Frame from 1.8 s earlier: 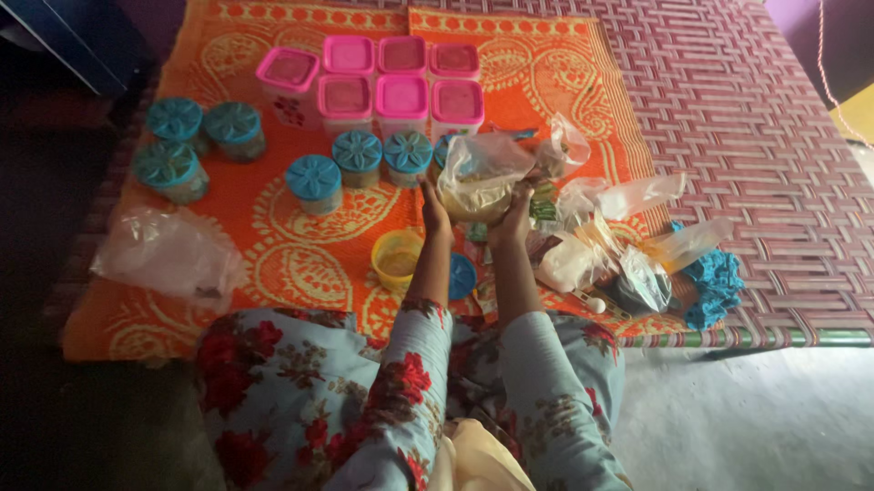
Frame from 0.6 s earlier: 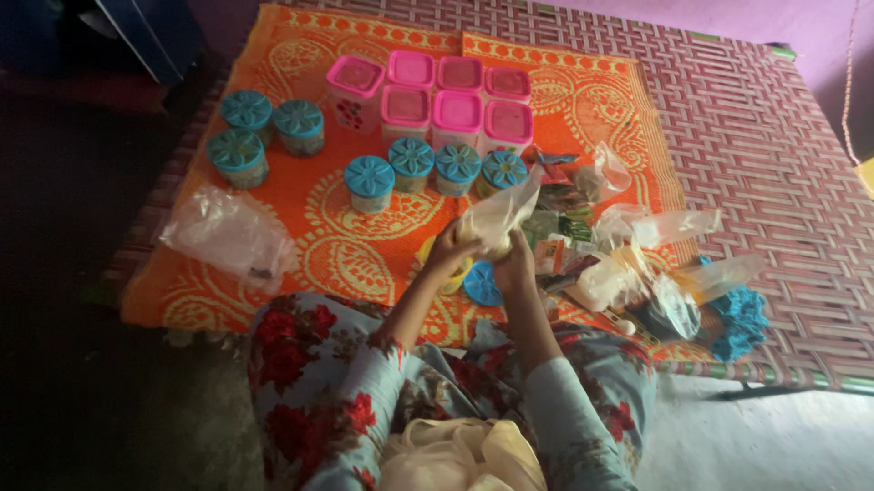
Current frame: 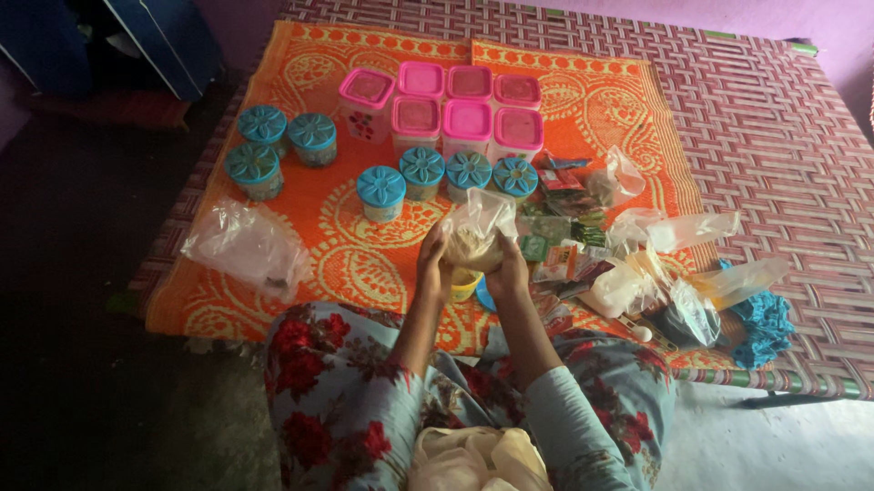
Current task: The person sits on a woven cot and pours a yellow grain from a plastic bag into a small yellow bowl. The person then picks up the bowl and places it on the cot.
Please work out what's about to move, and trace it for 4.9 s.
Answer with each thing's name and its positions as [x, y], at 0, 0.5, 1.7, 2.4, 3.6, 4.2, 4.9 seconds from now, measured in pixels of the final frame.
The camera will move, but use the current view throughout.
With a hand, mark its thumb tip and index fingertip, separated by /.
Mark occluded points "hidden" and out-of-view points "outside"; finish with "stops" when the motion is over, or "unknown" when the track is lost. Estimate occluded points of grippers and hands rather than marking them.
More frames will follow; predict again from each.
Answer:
clear plastic bag of yellow grain: [477, 232] [467, 228] [461, 239] [466, 236] [525, 254] [517, 253] [508, 248]
left hand: [439, 242]/[442, 224] [422, 240]/[447, 223] [415, 251]/[439, 228] [428, 245]/[444, 226] [466, 277]/[494, 266] [512, 276]/[525, 269] [522, 277]/[538, 271]
right hand: [503, 233]/[497, 223] [490, 233]/[492, 232] [456, 215]/[470, 202] [456, 191]/[464, 185] [562, 257]/[552, 254] [551, 246]/[543, 246] [530, 235]/[532, 236]

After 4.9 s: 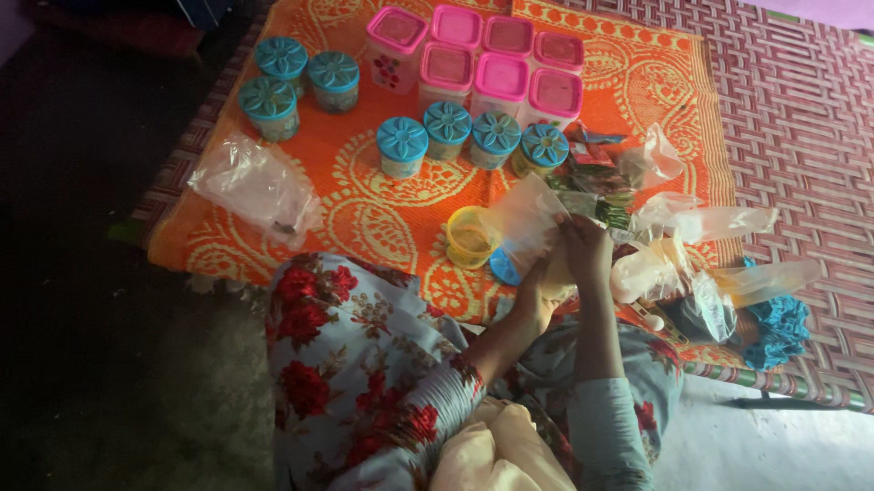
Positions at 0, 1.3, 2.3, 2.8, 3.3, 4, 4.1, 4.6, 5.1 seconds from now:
left hand: [540, 260]/[556, 257] [522, 261]/[557, 252] [525, 254]/[562, 241] stops
right hand: [559, 218]/[560, 220] [549, 207]/[550, 208] [542, 203]/[542, 206] [544, 204]/[547, 203] [539, 208]/[540, 206] [539, 210]/[540, 206] [544, 207]/[542, 205] [537, 206]/[540, 204] [538, 215]/[540, 213]

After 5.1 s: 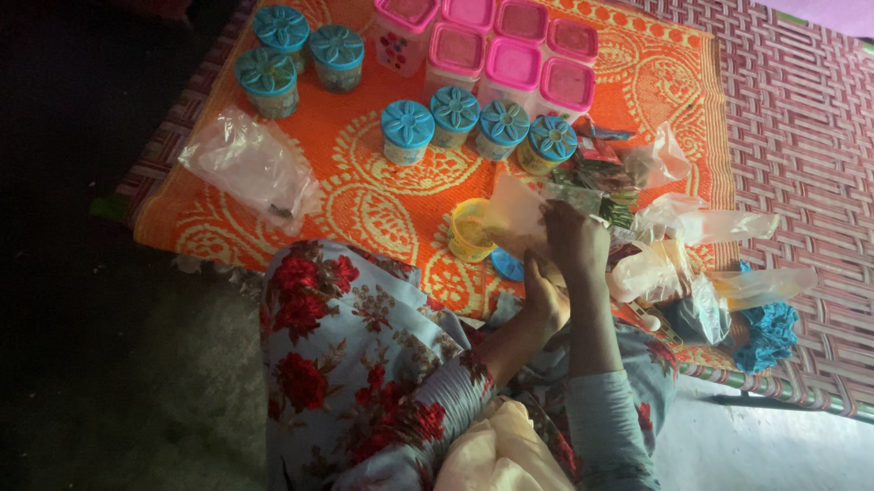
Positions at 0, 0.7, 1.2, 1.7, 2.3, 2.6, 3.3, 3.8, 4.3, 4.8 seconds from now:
left hand: [526, 253]/[571, 241] [527, 256]/[566, 245] [527, 255]/[570, 246] [526, 253]/[576, 243] [522, 253]/[569, 239] [524, 253]/[570, 242] [532, 253]/[574, 242] [520, 254]/[551, 239] [523, 262]/[546, 249] [520, 257]/[546, 245]

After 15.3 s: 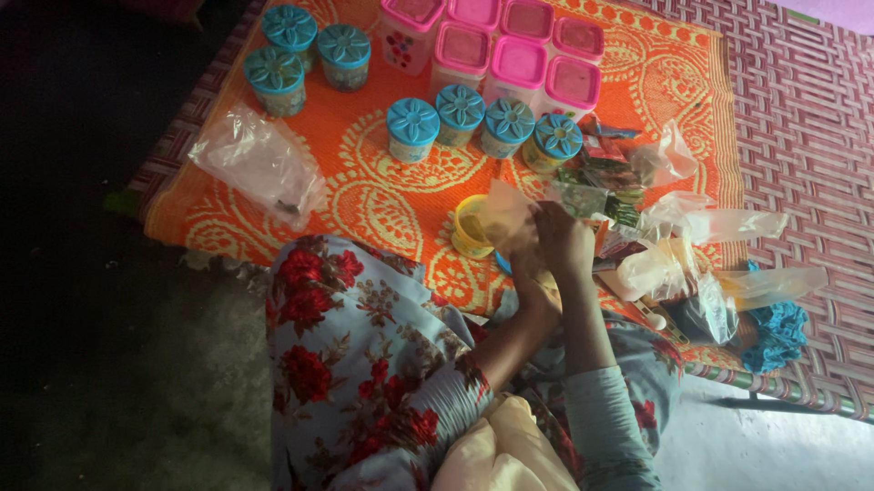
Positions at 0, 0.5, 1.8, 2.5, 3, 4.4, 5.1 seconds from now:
clear plastic bag of yellow grain: [512, 222] [513, 224] [513, 228] [514, 231] [515, 231] [519, 224] [519, 240]
left hand: [513, 253]/[549, 235] [511, 255]/[548, 239] [512, 259]/[550, 242] [509, 261]/[544, 250] [514, 259]/[548, 245] [531, 259]/[554, 250] [487, 263]/[512, 243]

